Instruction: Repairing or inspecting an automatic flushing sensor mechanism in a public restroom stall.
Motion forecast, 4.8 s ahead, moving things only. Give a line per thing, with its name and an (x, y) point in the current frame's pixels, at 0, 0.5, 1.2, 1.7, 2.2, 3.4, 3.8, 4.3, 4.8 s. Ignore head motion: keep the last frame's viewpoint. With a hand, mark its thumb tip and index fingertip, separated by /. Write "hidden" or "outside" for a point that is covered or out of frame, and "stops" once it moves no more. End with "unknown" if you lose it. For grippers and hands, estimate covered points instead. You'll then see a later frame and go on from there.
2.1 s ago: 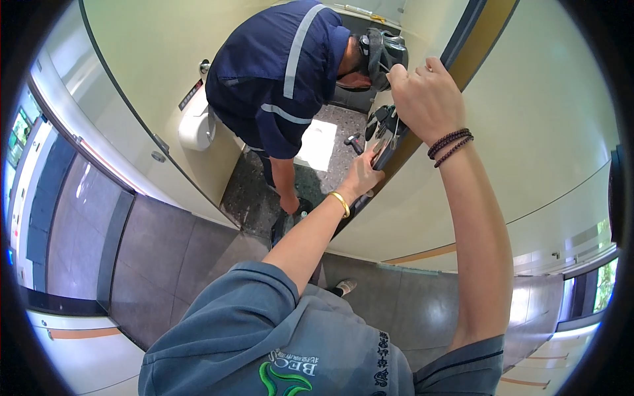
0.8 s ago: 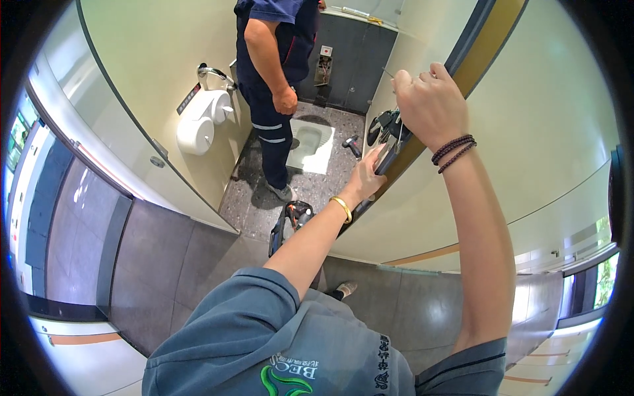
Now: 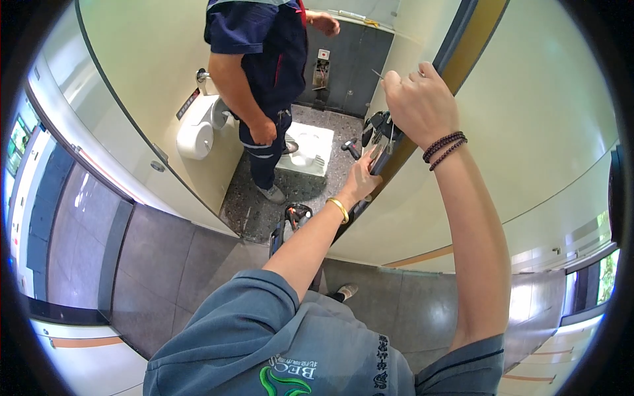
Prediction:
bunch of keys: (380, 129) (379, 128) (362, 211) (408, 295) (372, 371) (387, 185) (364, 172) (368, 165) (369, 166)
cream stall door: (402, 148) (399, 148) (385, 128) (368, 159) (367, 163) (395, 139) (393, 121) (403, 132) (404, 133)
left hand: (379, 180)/(376, 148) (381, 178)/(381, 153) (378, 172)/(376, 146) (381, 167)/(380, 149) (383, 165)/(381, 150) (384, 162)/(383, 143) (369, 178)/(365, 170) (377, 176)/(377, 171) (378, 179)/(377, 170)
right hand: (393, 86)/(402, 96) (395, 87)/(400, 97) (380, 185)/(385, 185) (419, 274)/(411, 284) (376, 352)/(370, 357) (411, 163)/(412, 158) (379, 146)/(382, 141) (382, 141)/(388, 137) (378, 138)/(391, 139)

